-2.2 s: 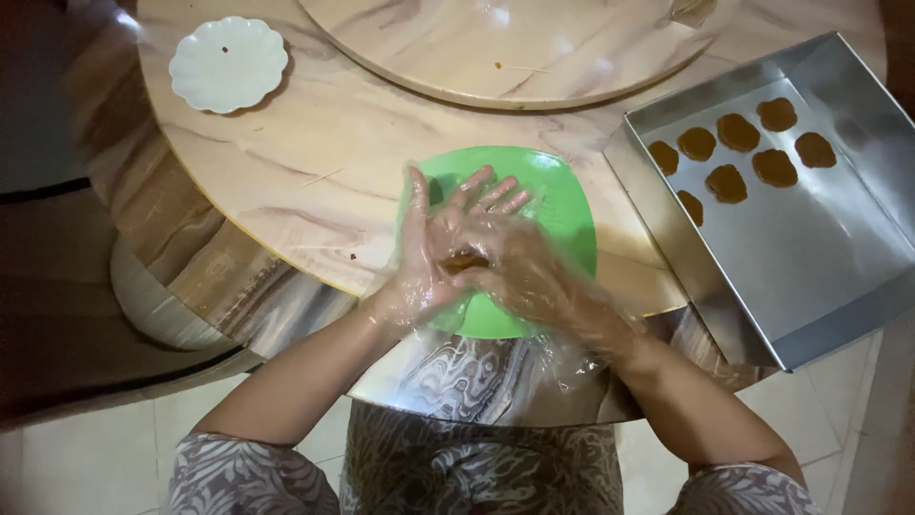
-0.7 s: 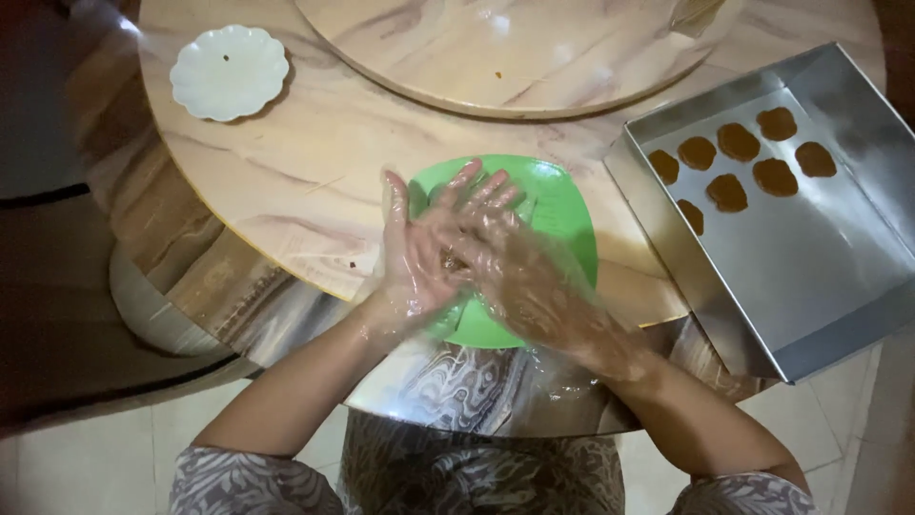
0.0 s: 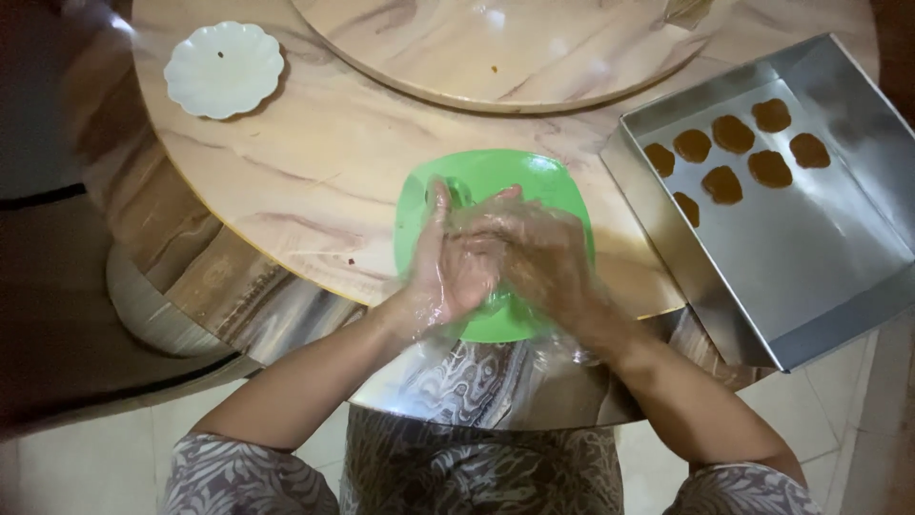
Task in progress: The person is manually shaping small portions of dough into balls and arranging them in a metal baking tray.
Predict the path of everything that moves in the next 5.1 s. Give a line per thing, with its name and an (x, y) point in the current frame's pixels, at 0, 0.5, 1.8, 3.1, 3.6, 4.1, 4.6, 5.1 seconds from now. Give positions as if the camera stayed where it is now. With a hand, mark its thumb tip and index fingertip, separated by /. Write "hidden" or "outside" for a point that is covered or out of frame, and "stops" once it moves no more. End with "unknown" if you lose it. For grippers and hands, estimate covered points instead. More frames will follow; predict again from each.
brown dough piece: (463, 246) (471, 236) (461, 250) (452, 218) (443, 223) (464, 244) (448, 234) (449, 238)
left hand: (432, 180)/(507, 199) (415, 164)/(510, 201) (393, 195)/(481, 170) (406, 167)/(513, 164) (383, 172)/(479, 144) (384, 172)/(493, 153) (391, 170)/(491, 148) (395, 168)/(474, 142)
right hand: (470, 251)/(473, 236) (455, 260)/(463, 230) (448, 261)/(452, 236) (496, 196)/(498, 196) (439, 260)/(440, 198) (456, 255)/(439, 213) (463, 241)/(453, 208) (421, 292)/(421, 236)

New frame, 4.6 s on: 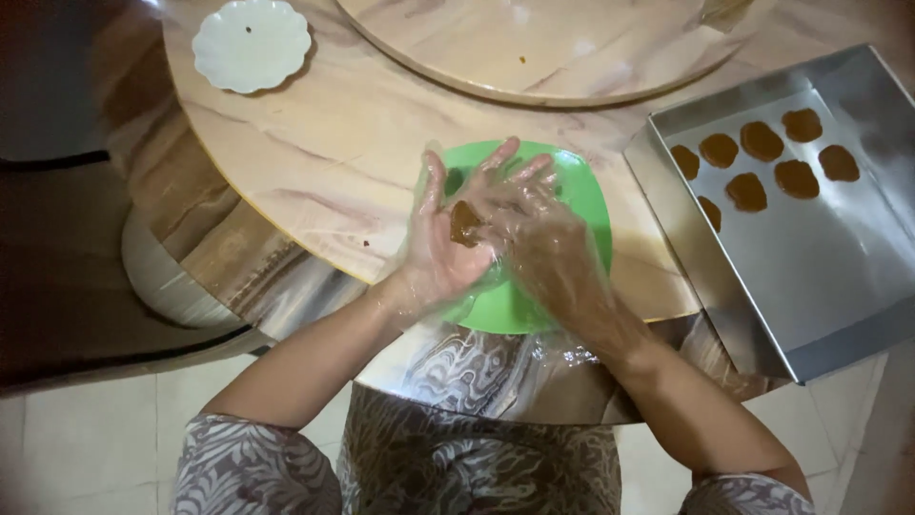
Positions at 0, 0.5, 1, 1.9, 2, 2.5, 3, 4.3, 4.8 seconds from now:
left hand: (412, 155)/(514, 139) (416, 154)/(497, 133) (408, 154)/(504, 134) (405, 159)/(503, 144) (404, 158)/(502, 140) (390, 150)/(482, 131) (412, 168)/(525, 136) (404, 159)/(501, 135) (436, 160)/(515, 139)
right hand: (479, 231)/(471, 198) (434, 280)/(437, 224) (497, 188)/(492, 167) (469, 245)/(457, 222) (472, 239)/(459, 215) (449, 238)/(441, 207) (462, 228)/(465, 193) (473, 242)/(448, 226) (472, 243)/(451, 221)

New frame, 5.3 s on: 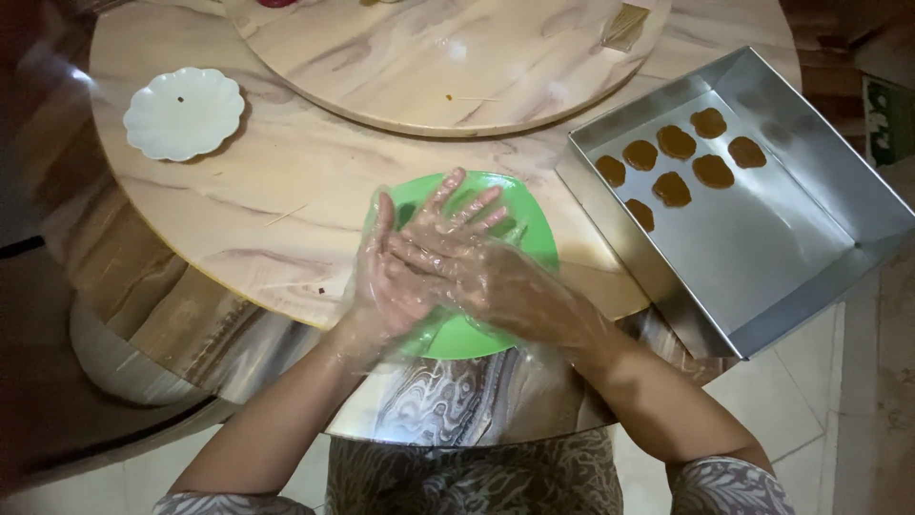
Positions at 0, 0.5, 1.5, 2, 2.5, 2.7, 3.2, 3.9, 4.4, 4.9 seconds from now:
brown dough piece: hidden hidden (417, 261) (431, 265) (419, 263) (414, 262) (403, 260) (405, 279) (422, 280) (428, 276)
left hand: (381, 194)/(462, 173) (371, 193)/(447, 162) (362, 204)/(455, 177) (373, 205)/(442, 186) (338, 198)/(432, 160) (341, 194)/(433, 157) (341, 183)/(438, 168) (340, 195)/(438, 168) (350, 201)/(435, 167) (352, 197)/(434, 165)
right hand: (416, 287)/(391, 272) (410, 293)/(388, 264) (418, 264)/(406, 225) (424, 254)/(416, 246) (385, 338)/(373, 263) (402, 318)/(390, 253) (419, 275)/(409, 218) (394, 284)/(382, 258) (387, 292)/(375, 247) (377, 288)/(375, 247)

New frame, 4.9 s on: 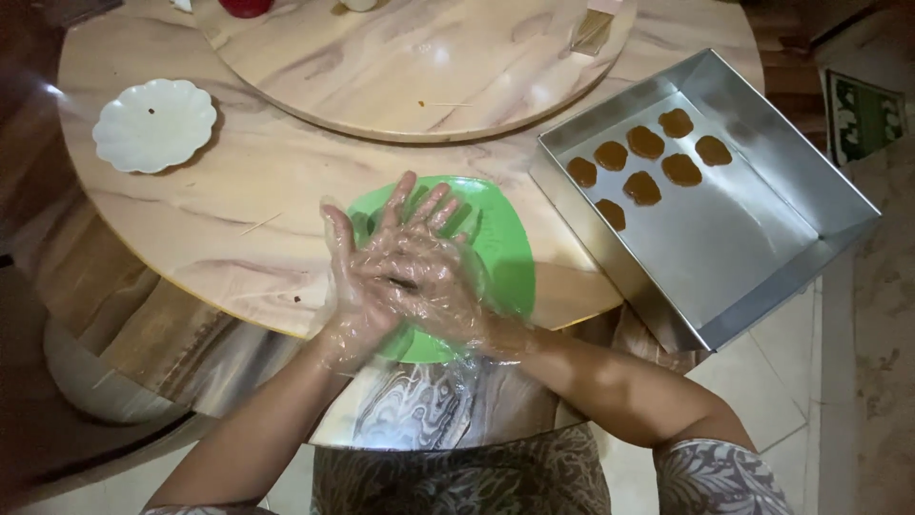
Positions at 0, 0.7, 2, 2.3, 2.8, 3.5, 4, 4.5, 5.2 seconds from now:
brown dough piece: (403, 283) (416, 267) hidden (372, 267) (402, 265) (358, 247) (361, 248) (380, 246) (383, 252)
left hand: (325, 207)/(407, 173) (330, 210)/(417, 182) (317, 215)/(404, 174) (318, 216)/(405, 187) (327, 227)/(395, 187) (296, 212)/(386, 167) (290, 206)/(387, 161) (299, 202)/(401, 161) (304, 215)/(397, 171)
right hand: (349, 296)/(346, 256) (385, 283)/(384, 263) (366, 302)/(364, 283) (381, 292)/(365, 255) (396, 271)/(397, 237) (387, 292)/(362, 253) (381, 330)/(367, 256) (406, 298)/(376, 250) (398, 287)/(391, 229)

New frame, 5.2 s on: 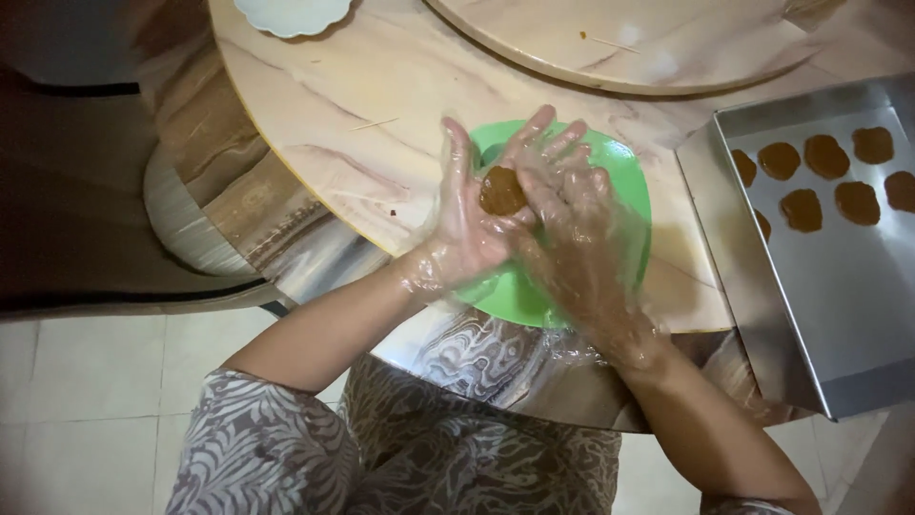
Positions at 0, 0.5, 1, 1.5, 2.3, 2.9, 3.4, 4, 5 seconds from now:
brown dough piece: (502, 190) (492, 208) (475, 186) hidden hidden (495, 234) (511, 234) (533, 185) (473, 177)
left hand: (431, 125)/(545, 104) (440, 123)/(543, 111) (414, 98)/(515, 74) (425, 105)/(534, 90) (445, 101)/(558, 94) (461, 135)/(572, 134) (472, 147)/(567, 151) (490, 142)/(579, 161) (430, 115)/(534, 99)
right hand: (505, 232)/(524, 168) (495, 231)/(515, 197) (511, 242)/(521, 231) (455, 284)/(450, 199) (467, 261)/(468, 195) (496, 243)/(488, 191) (505, 238)/(505, 201) (515, 215)/(516, 207) (471, 283)/(478, 213)

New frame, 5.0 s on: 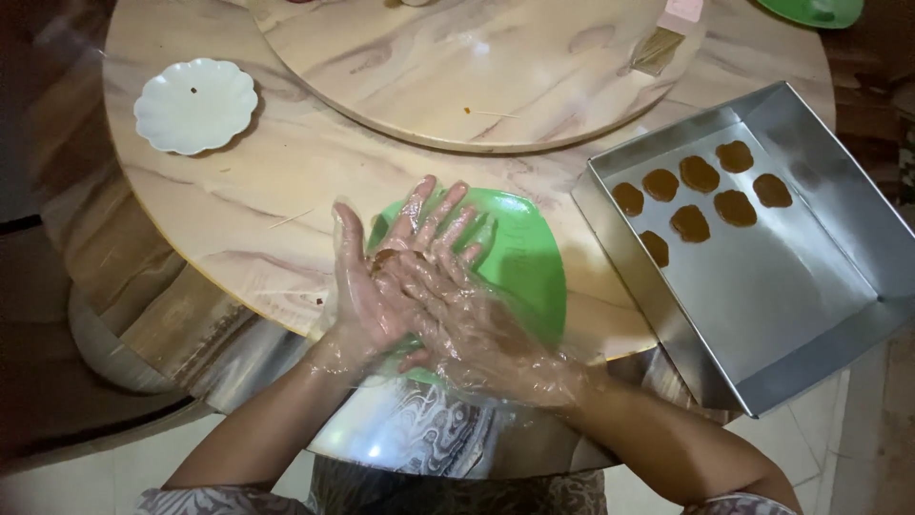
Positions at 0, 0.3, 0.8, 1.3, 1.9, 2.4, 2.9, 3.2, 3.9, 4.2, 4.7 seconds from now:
brown dough piece: (383, 263) (401, 269) (423, 286) (427, 297) (431, 266) (418, 267) (421, 266) (423, 266) (428, 265) (426, 258) hidden
left hand: (332, 215)/(427, 182) (348, 218)/(440, 191) (383, 222)/(482, 220) (394, 221)/(484, 239) (389, 214)/(476, 207) (347, 211)/(439, 187) (331, 209)/(423, 169) (327, 209)/(424, 182) (352, 194)/(445, 162) (354, 192)/(446, 163) (375, 192)/(469, 175)
right hand: (399, 366)/(396, 295) (394, 359)/(407, 322) (429, 299)/(419, 265) (428, 293)/(427, 268) (465, 273)/(466, 268) (401, 333)/(399, 297) (402, 355)/(378, 283) (395, 360)/(396, 296) (440, 260)/(439, 235) (426, 288)/(426, 235) (421, 300)/(406, 263)

